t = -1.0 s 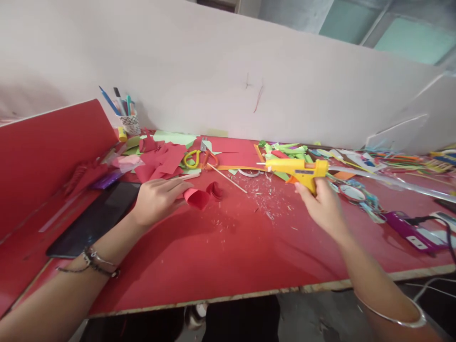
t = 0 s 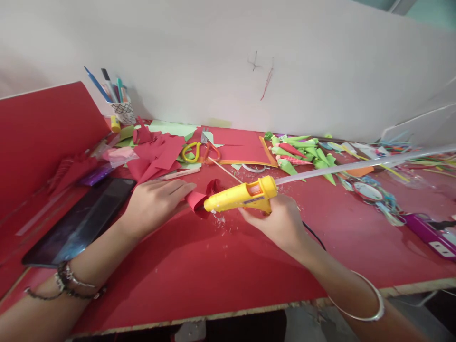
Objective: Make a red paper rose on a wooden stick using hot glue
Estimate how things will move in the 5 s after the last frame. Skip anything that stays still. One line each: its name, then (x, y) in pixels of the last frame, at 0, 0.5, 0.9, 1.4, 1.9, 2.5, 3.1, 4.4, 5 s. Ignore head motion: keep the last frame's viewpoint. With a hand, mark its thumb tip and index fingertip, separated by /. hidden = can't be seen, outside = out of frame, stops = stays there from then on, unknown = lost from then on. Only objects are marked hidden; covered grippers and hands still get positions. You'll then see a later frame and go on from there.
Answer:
yellow hot glue gun: (244, 196) (243, 196) (246, 194) (249, 190) (252, 189) (249, 194) (248, 196) (249, 196) (249, 200)
left hand: (192, 199)/(194, 189) (193, 200)/(193, 189) (195, 201)/(192, 190) (194, 203)/(189, 193) (196, 208)/(189, 201) (194, 206)/(184, 200) (196, 209)/(183, 207) (199, 213)/(187, 209) (193, 205)/(192, 200)
right hand: (243, 206)/(250, 194) (253, 205)/(251, 192) (257, 204)/(254, 194) (261, 201)/(258, 194) (264, 200)/(259, 191) (263, 200)/(261, 195) (260, 199)/(262, 199) (261, 204)/(259, 205) (262, 209)/(255, 202)

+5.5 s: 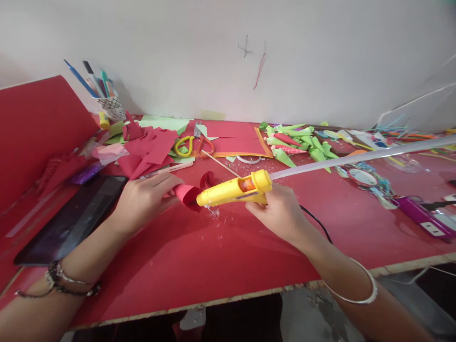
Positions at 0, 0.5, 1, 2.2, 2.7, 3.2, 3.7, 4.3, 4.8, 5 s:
red paper cone: (187, 196) (190, 194) (191, 194) (191, 192) (189, 185) (185, 182) (181, 180) (175, 177) (179, 188) (178, 187)
yellow hot glue gun: (239, 190) (241, 187) (240, 188) (241, 178) (249, 175) (266, 158) (266, 163) (268, 167) stops
left hand: (180, 191)/(180, 188) (179, 190)/(176, 187) (179, 189)/(177, 188) (182, 192)/(180, 188) (179, 191)/(176, 189) (177, 189)/(181, 174) (178, 190)/(177, 180) (179, 187)/(167, 190) (178, 194)/(186, 181) (177, 192)/(185, 178)
right hand: (255, 196)/(248, 189) (241, 196)/(250, 185) (249, 195)/(250, 186) (242, 194)/(251, 192) (244, 188)/(254, 176) (263, 171)/(270, 164) (266, 174)/(266, 170) (281, 190)/(287, 177) (219, 199)/(209, 174) (203, 192)/(196, 171)

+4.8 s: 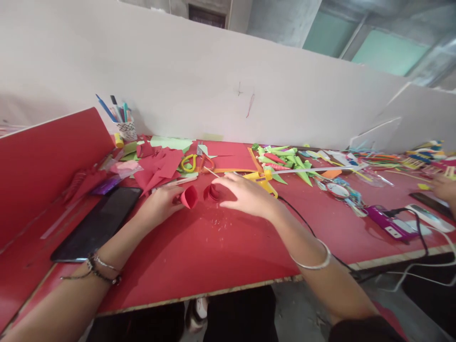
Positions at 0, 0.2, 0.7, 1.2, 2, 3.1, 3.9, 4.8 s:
red paper cone: (189, 197) (188, 196) (189, 196) (191, 199) (193, 201) hidden (202, 206) (204, 208)
red paper rose bud: (211, 193) (211, 193) (212, 192) (215, 200) (217, 211) (221, 196) (215, 199) (214, 203)
left hand: (188, 202)/(195, 192) (187, 200)/(193, 189) (187, 201)/(193, 191) (188, 203)/(186, 204) (190, 205)/(190, 203) unknown
right hand: (222, 205)/(214, 185) (208, 201)/(202, 184) (209, 202)/(209, 195) (213, 211)/(211, 202) (210, 220)/(211, 210) (220, 202)/(216, 194) (217, 204)/(212, 196) (220, 204)/(210, 203)

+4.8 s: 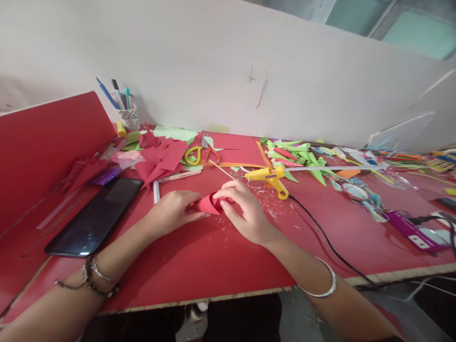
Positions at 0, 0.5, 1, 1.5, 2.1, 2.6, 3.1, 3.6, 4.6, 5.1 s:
red paper rose bud: (219, 201) (217, 201) (215, 202) (217, 200) (212, 205) (212, 209) (212, 208) (212, 208) (211, 209) (207, 211)
left hand: (208, 213)/(198, 212) (207, 213)/(196, 213) (205, 213)/(199, 211) (205, 208)/(201, 205) (209, 213)/(207, 205) (207, 214)/(207, 206) (208, 215)/(211, 201) (206, 215)/(209, 203) (206, 214)/(211, 201) (209, 219)/(214, 209)
right hand: (225, 202)/(214, 200) (226, 205)/(215, 204) (221, 209)/(215, 206) (227, 203)/(221, 190) (225, 207)/(216, 205) (222, 210)/(217, 210) (222, 209)/(218, 205) (225, 206)/(219, 203) (224, 205)/(222, 208) (211, 229)/(213, 188)

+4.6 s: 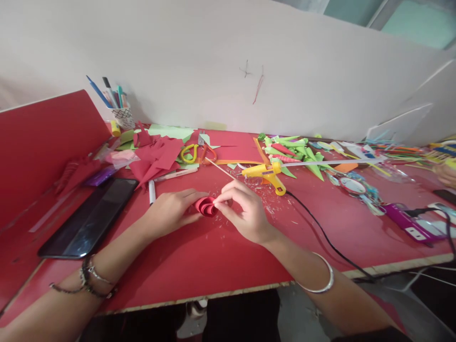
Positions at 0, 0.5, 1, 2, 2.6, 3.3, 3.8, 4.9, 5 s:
red paper cone: (203, 206) (201, 210) (203, 209) (212, 196) (214, 199) (217, 197) stops
red paper rose bud: (207, 207) (203, 210) (203, 207) (202, 194) stops
left hand: (202, 213)/(207, 200) (205, 218)/(210, 208) (205, 217)/(212, 200) (192, 203)/(201, 198) (193, 202)/(196, 198) (197, 203)/(199, 201) stops
right hand: (218, 203)/(217, 206) (206, 228)/(207, 187) (208, 217)/(202, 198) (211, 208)/(206, 189) (210, 210)/(206, 190) (212, 207)/(211, 188) stops

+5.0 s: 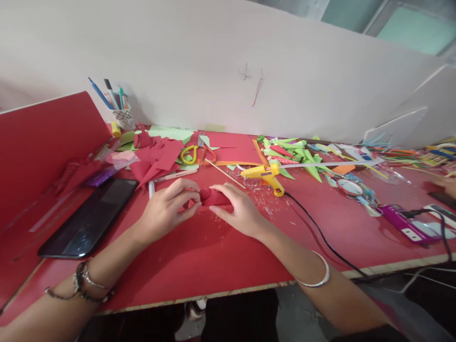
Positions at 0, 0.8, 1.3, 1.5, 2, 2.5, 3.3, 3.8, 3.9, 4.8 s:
red paper cone: (217, 198) (210, 207) (204, 217) (202, 220) (195, 216) (203, 218) (199, 216) (199, 216) (200, 216) (196, 213)
red paper rose bud: (204, 196) (199, 206) (202, 217) (200, 220) (194, 216) (204, 219) (202, 217) (201, 217) (201, 217) (195, 215)
left hand: (195, 202)/(198, 202) (211, 220)/(211, 192) (218, 226)/(214, 209) (219, 226)/(211, 215) (212, 218)/(205, 210) (216, 224)/(212, 196) (207, 224)/(206, 216) (209, 222)/(202, 218) (211, 221)/(202, 218) (211, 222)/(209, 210)
right hand: (211, 207)/(210, 190) (208, 217)/(206, 196) (204, 226)/(200, 213) (206, 223)/(200, 215) (213, 218)/(205, 204) (198, 238)/(198, 204) (209, 219)/(201, 216) (207, 219)/(201, 217) (207, 219)/(201, 217) (203, 233)/(207, 191)

